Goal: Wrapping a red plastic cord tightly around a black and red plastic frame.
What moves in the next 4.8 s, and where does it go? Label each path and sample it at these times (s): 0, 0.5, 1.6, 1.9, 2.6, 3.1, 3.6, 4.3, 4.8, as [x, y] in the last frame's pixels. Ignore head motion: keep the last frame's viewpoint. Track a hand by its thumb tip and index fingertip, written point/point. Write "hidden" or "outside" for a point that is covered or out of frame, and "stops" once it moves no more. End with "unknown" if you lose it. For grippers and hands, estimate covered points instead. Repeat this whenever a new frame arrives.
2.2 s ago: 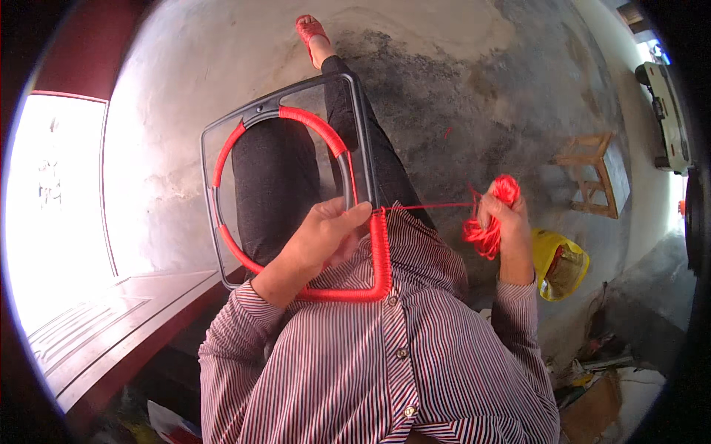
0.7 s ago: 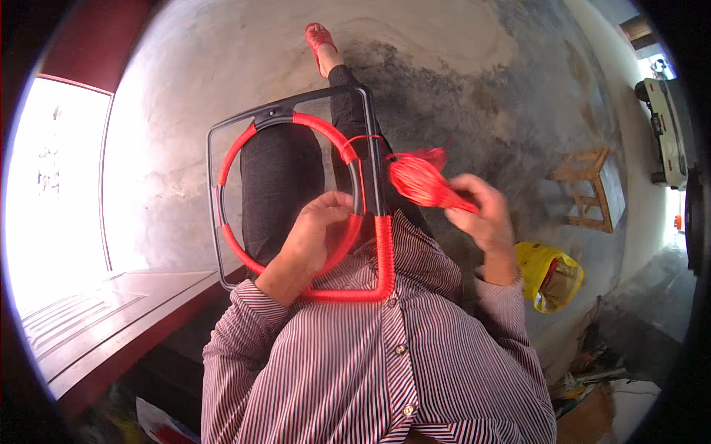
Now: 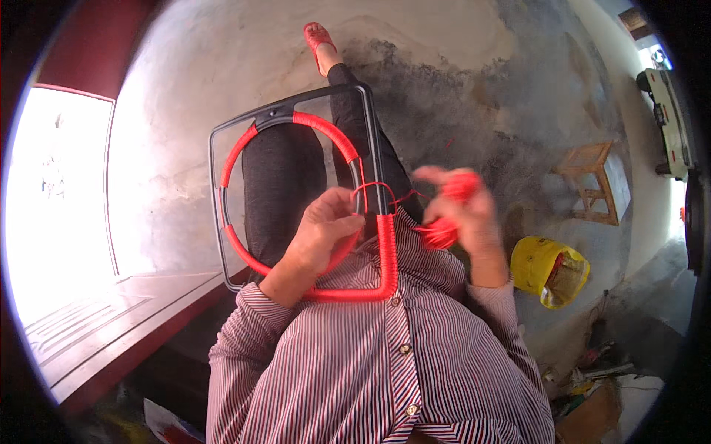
bundle of red plastic cord: [450, 211] [474, 226] [406, 236] [408, 237] [397, 176] [519, 190] [442, 220] [450, 237] [459, 231]
left hand: [357, 217]/[358, 204] [356, 215]/[351, 214] [350, 193]/[368, 194] [351, 195]/[361, 201] [328, 211]/[331, 205] [339, 191]/[354, 171] [349, 212]/[365, 203] [352, 212]/[363, 207] [353, 217]/[367, 206]
right hand: [456, 194]/[460, 183] [467, 207]/[472, 193] [380, 225]/[378, 192] [378, 220]/[376, 192] [386, 194]/[386, 163] [520, 169]/[509, 163] [423, 210]/[427, 218] [438, 227]/[444, 238] [453, 217]/[455, 225]

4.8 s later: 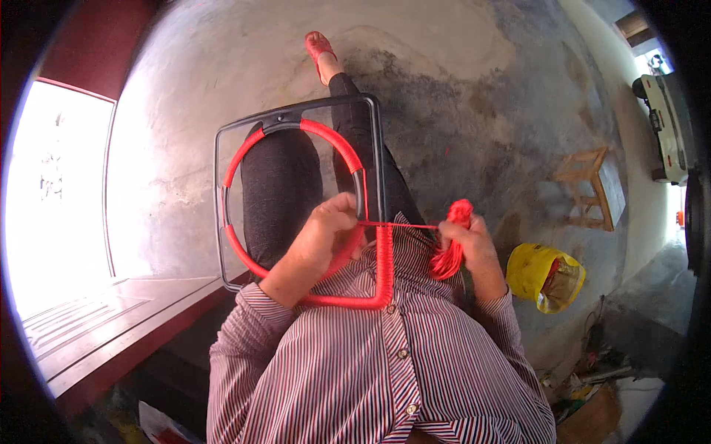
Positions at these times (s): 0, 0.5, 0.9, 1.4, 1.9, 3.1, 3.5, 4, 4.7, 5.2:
bundle of red plastic cord: [453, 238] [456, 184] [342, 175] [422, 196] [443, 226] [402, 250] [330, 199] [420, 213] [416, 228] [434, 243]
left hand: [350, 222]/[364, 211] [350, 221]/[361, 207] [339, 223]/[343, 192] [348, 222]/[360, 205] [353, 229]/[355, 216] [343, 200]/[359, 201] [319, 192]/[330, 195] [314, 190]/[329, 185] [342, 219]/[363, 207] [343, 222]/[343, 227]
right hand: [447, 224]/[449, 232] [457, 171]/[458, 156] [390, 199]/[402, 179] [446, 216]/[439, 201] [437, 215]/[440, 199] [385, 246]/[385, 225] [386, 205]/[386, 176] [434, 205]/[438, 191] [398, 225]/[403, 229] [418, 241]/[431, 250]

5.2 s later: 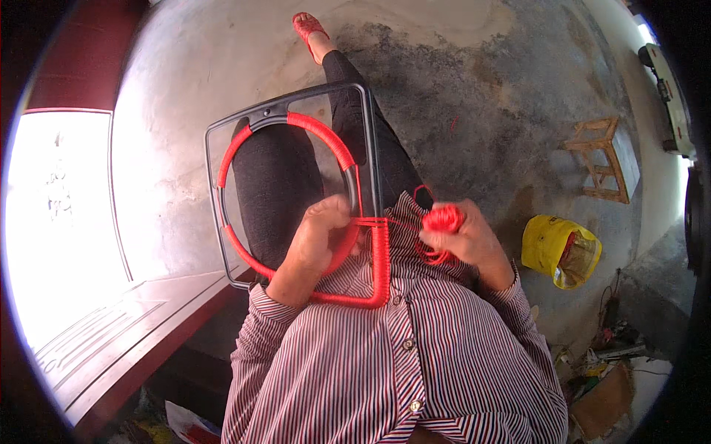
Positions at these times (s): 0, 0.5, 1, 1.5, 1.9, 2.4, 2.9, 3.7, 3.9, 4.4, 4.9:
bundle of red plastic cord: [441, 230] [416, 156] [324, 181] [537, 259] [414, 216] [492, 195] [465, 236] [388, 174] [434, 219] [506, 187] [503, 208]
left hand: [344, 214]/[345, 219] [328, 194]/[343, 179] [352, 212]/[361, 194] [351, 200]/[358, 186] [361, 215]/[360, 204] [360, 214]/[359, 198] [324, 178]/[355, 179] [317, 199]/[326, 189] [312, 184]/[328, 173] [327, 171]/[358, 161] [349, 198]/[367, 193]
right hand: [424, 229]/[439, 237] [415, 165]/[418, 138] [379, 219]/[384, 197] [572, 226]/[546, 225] [414, 218]/[400, 196] [484, 180]/[483, 169] [464, 241]/[456, 227] [401, 169]/[400, 145] [440, 218]/[444, 206] [506, 166]/[501, 156] [498, 191]/[498, 198]

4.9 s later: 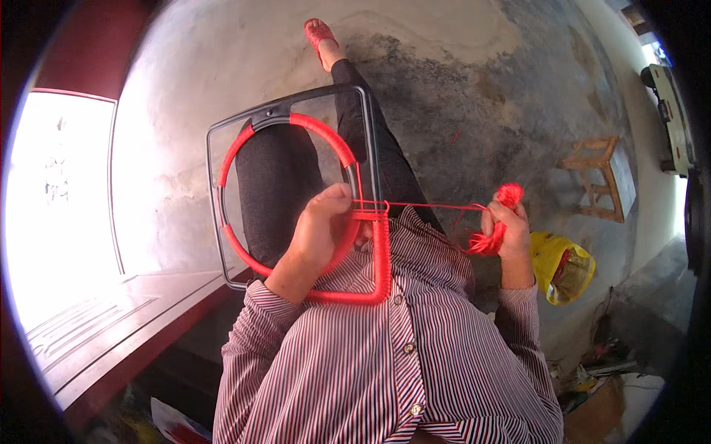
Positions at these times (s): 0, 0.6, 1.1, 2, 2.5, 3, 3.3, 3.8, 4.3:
bundle of red plastic cord: [498, 220] [466, 210] [361, 161] [536, 208] [449, 231] [543, 197] [401, 242] [342, 188] [533, 202]
left hand: [346, 202]/[364, 199] [347, 207]/[354, 204] [335, 213]/[336, 181] [349, 202]/[358, 194] [357, 213]/[358, 208] [323, 180]/[352, 182] [341, 193]/[363, 193] [311, 200]/[323, 199] [327, 184]/[346, 171]
right hand: [494, 203]/[494, 210] [458, 199]/[465, 193] [384, 175]/[393, 145] [545, 177]/[539, 167] [429, 226]/[434, 215] [562, 184]/[549, 166] [382, 229]/[380, 199] [343, 215]/[339, 179] [537, 164]/[522, 167]

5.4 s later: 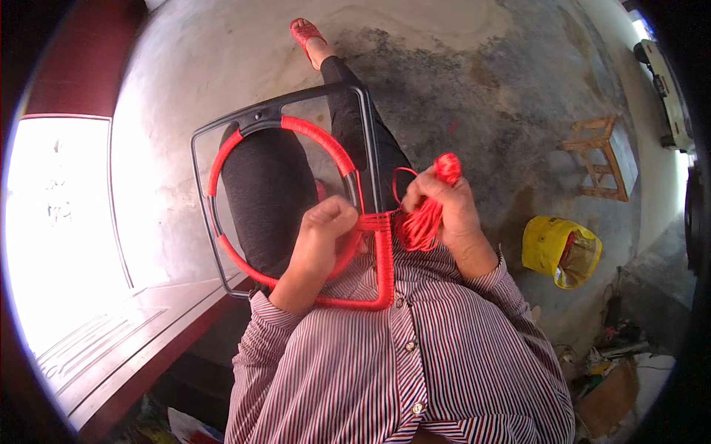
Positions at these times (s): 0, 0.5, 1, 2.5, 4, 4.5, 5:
bundle of red plastic cord: [430, 205] [409, 222] [393, 208] [388, 200] [391, 204] stops
left hand: [354, 208]/[357, 219] [355, 219]/[368, 215] [342, 210]/[356, 196] [338, 188]/[352, 183] [340, 196]/[358, 188] stops
right hand: [423, 176]/[424, 184] [392, 217]/[391, 201] [380, 208]/[379, 192] [374, 193]/[358, 186] [380, 194]/[361, 202] stops

